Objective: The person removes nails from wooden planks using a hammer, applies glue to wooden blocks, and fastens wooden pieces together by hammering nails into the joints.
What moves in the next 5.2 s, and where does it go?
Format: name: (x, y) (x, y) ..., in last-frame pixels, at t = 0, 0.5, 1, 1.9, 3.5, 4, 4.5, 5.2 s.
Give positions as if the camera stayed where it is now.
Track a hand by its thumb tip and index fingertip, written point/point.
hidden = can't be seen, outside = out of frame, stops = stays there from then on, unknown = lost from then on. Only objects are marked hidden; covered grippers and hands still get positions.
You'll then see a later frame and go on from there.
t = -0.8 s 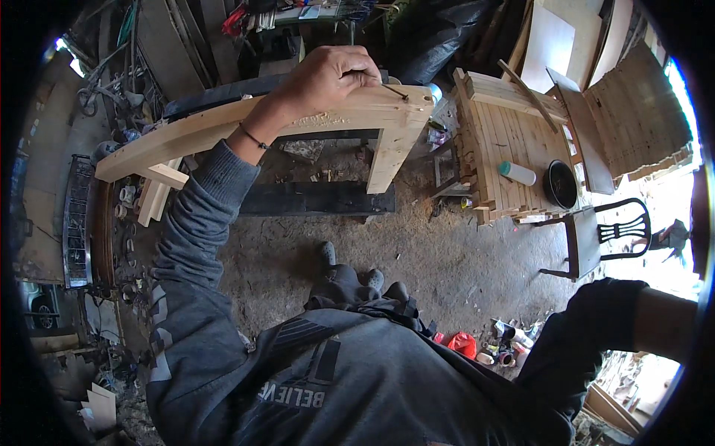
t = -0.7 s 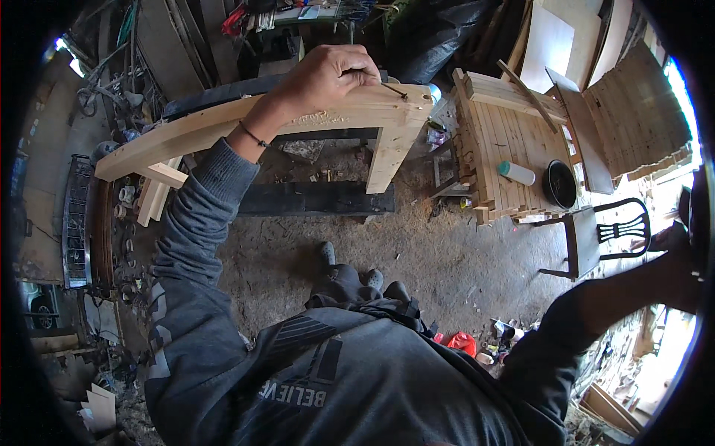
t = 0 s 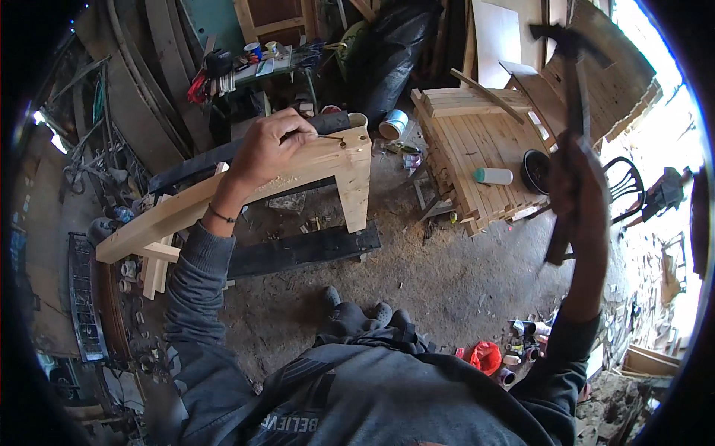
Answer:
claw hammer: (574, 117) (546, 133) (451, 198) (479, 130) (682, 177) (460, 157) (435, 156) (399, 155)
long metal nail: (330, 138) (326, 139) (330, 134) (352, 132) (350, 128) (342, 140) (350, 130) hidden
left hand: (314, 136)/(311, 131) (311, 137)/(308, 133) (315, 134)/(314, 127) (338, 128)/(337, 127) (333, 125)/(332, 123) (327, 126)/(324, 123) (333, 129)/(330, 125) (291, 96)/(292, 97)
right hand: (575, 139)/(562, 147) (541, 172)/(537, 155) (455, 238)/(459, 222) (486, 176)/(488, 164) (617, 143)/(612, 132) (475, 188)/(483, 183) unknown

